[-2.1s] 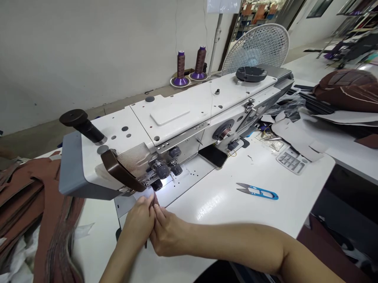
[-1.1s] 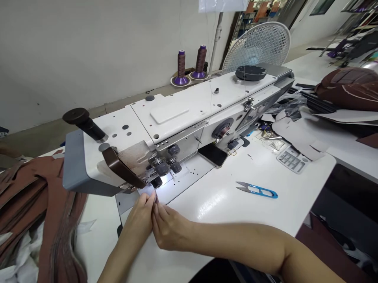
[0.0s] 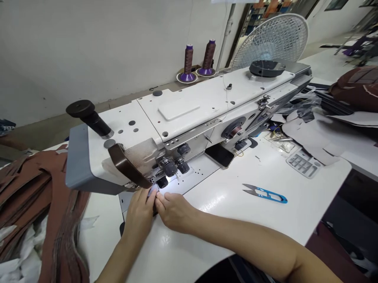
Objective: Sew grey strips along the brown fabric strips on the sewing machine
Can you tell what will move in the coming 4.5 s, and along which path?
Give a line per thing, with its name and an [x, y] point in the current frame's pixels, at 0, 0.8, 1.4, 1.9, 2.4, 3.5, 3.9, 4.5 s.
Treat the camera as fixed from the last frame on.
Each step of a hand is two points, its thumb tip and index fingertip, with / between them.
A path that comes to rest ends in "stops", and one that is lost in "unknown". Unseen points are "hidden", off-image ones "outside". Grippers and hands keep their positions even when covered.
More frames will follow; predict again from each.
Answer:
left hand: [151, 197]/[155, 189] [146, 188]/[150, 184] [144, 189]/[150, 185] [142, 189]/[150, 184] unknown
right hand: [161, 206]/[155, 200] [162, 204]/[156, 198] [161, 204]/[156, 198] [159, 206]/[156, 196] [158, 205]/[157, 197] [169, 203]/[157, 200] [154, 221]/[133, 214] [119, 267]/[108, 272]

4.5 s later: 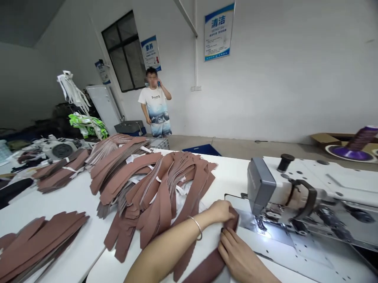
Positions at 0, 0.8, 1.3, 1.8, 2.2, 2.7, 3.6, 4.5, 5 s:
brown fabric strip with pale backing: [211, 263] [223, 237] [217, 243] outside outside [217, 279] outside outside outside
grey strip with brown reverse: hidden [122, 143] [145, 160] [199, 241] [207, 243] [195, 269] [186, 268] [189, 273] outside
left hand: [234, 219]/[234, 211] [131, 146]/[129, 145] [158, 150]/[160, 154] outside/[210, 282] [223, 272]/[229, 273] [217, 236]/[227, 229] [218, 232]/[222, 213] [222, 253]/[230, 234] [227, 254]/[232, 234]
right hand: [226, 250]/[218, 243] [226, 250]/[230, 253] [226, 247]/[219, 239] [232, 262]/[231, 257] [234, 261]/[232, 255] [235, 259]/[233, 256] [242, 274]/[234, 263] outside/[236, 281] outside

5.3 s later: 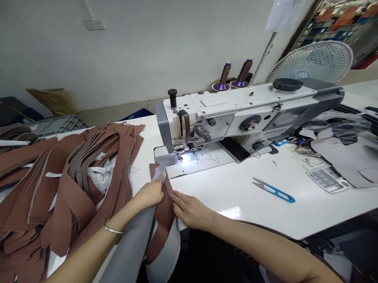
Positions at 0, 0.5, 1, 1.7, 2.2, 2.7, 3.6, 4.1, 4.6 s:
brown fabric strip with pale backing: [162, 226] [163, 228] [166, 229] [168, 236] [170, 239] [165, 244] [163, 233] [166, 217] [163, 200]
grey strip with brown reverse: [133, 240] [133, 242] [133, 243] [133, 242] [130, 252] [133, 246] [138, 235] [135, 245] outside
left hand: [158, 192]/[161, 176] [165, 190]/[162, 175] [161, 192]/[162, 174] [162, 191]/[163, 175] [162, 193]/[164, 176] [164, 185]/[165, 172] [168, 185]/[164, 169] [164, 186]/[164, 172] [1, 223]/[28, 200]
right hand: [177, 208]/[173, 205] [178, 207]/[173, 204] [183, 221]/[175, 216] [183, 262]/[176, 258] [183, 263]/[175, 261] [176, 247]/[171, 251] [178, 224]/[172, 225] [174, 185]/[172, 184] [168, 181]/[162, 179]

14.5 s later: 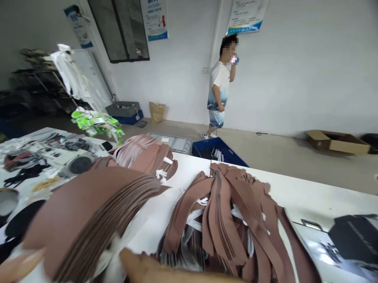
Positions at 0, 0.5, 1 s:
tied bundle of brown fabric strips: [94, 216] [178, 177] [181, 198]
right hand: outside/[122, 237] [175, 210]/[171, 202] [179, 249]/[172, 248]

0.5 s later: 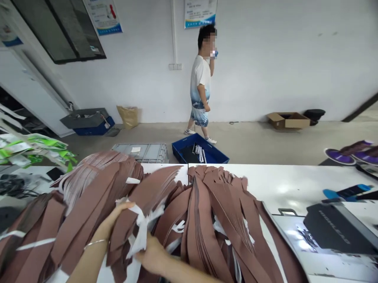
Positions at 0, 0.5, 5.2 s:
tied bundle of brown fabric strips: [141, 208] [150, 235] [180, 194]
left hand: [139, 207]/[139, 209] [147, 230]/[147, 224] unknown
right hand: [136, 264]/[133, 249] outside outside

